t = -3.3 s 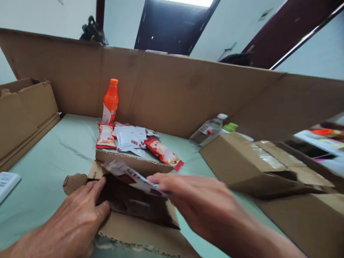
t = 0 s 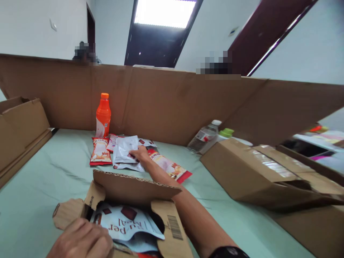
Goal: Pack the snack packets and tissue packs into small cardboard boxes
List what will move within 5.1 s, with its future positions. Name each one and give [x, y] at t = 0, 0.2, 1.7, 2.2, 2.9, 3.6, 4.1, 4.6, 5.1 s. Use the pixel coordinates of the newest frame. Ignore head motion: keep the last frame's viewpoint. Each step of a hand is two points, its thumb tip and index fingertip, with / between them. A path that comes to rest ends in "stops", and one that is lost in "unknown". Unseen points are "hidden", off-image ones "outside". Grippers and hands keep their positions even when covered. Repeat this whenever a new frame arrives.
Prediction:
small taped cardboard box: hidden [137, 237] [134, 220] [138, 223] outside outside outside stops
small cardboard box with clear tape: [10, 140] [10, 140] [10, 140] [10, 140] [10, 140] [10, 140] [10, 140] outside [147, 241]

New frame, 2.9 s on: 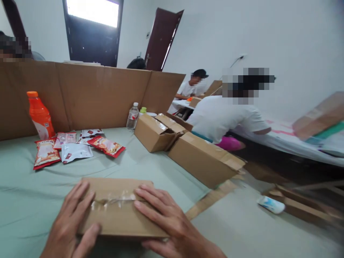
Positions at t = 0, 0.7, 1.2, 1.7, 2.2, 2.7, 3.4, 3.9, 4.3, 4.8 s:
small taped cardboard box: [118, 208] [184, 159] [181, 162] stops
small cardboard box with clear tape: outside outside outside outside [59, 215] [53, 227] [55, 207] [47, 214] [40, 219] [35, 238]
long red snack packet: [106, 145] [106, 145] [106, 145] [106, 145] [106, 145] [106, 145] [106, 145] [107, 146] [98, 159] [68, 201]
right hand: [143, 241]/[134, 204] [193, 165]/[201, 158] [107, 203]/[105, 190] outside/[46, 246] [111, 205]/[106, 180] [74, 221]/[70, 224] [125, 169]/[119, 170] [107, 144]/[109, 143] unknown

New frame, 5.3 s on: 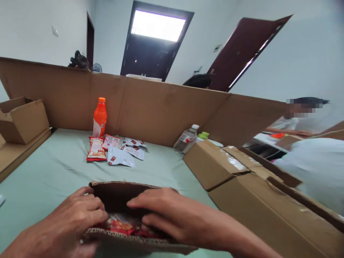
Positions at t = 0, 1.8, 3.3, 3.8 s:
small cardboard box with clear tape: [137, 219] [137, 204] [140, 210] [136, 206]
white snack pouch: [121, 157] hidden [117, 203] [117, 203]
white snack pouch: [135, 152] [135, 152] [167, 189] [126, 193]
long red snack packet: [129, 226] [128, 216] stops
left hand: [89, 234]/[107, 233] [100, 217]/[116, 221] [98, 226]/[107, 218] [86, 216]/[98, 199]

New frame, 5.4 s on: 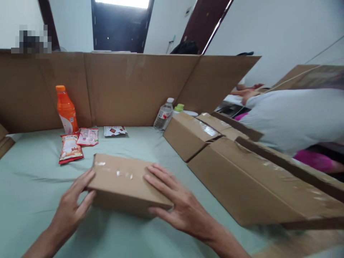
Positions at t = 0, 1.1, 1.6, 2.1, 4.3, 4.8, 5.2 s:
small cardboard box with clear tape: [126, 184] [166, 144] stops
red and white snack packet: [70, 148] [70, 148] [70, 148] [70, 148] [105, 175] [144, 197] [146, 214]
left hand: [92, 187]/[96, 170] outside/[116, 250] outside outside unknown

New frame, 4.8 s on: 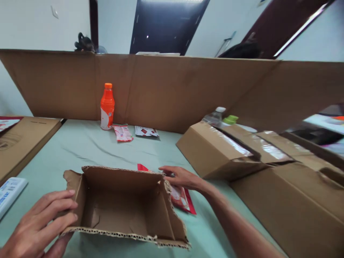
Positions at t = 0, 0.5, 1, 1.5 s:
small cardboard box with torn flaps: hidden [123, 204] [120, 211] [116, 219]
red and white snack packet: [177, 195] [185, 208] [168, 136] [106, 190]
right hand: [160, 178]/[156, 173] [172, 192]/[180, 195] [186, 171]/[188, 171] [142, 190]/[145, 198]

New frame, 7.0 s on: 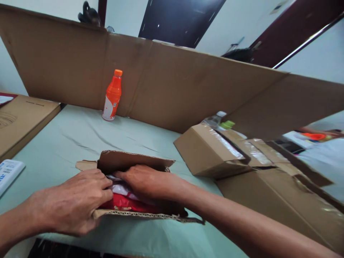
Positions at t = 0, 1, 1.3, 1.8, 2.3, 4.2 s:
small cardboard box with torn flaps: [140, 190] [143, 191] [138, 194] [131, 186] [213, 211] [250, 202]
left hand: [99, 215]/[115, 210] [100, 194]/[103, 174] [101, 189]/[108, 167] [94, 202]/[104, 180] [165, 184]/[181, 177] [159, 257]/[166, 236]
right hand: [127, 182]/[115, 181] [184, 173]/[183, 154] [168, 200]/[155, 177] [155, 213]/[147, 185] [233, 243]/[239, 221] [258, 220]/[276, 209]

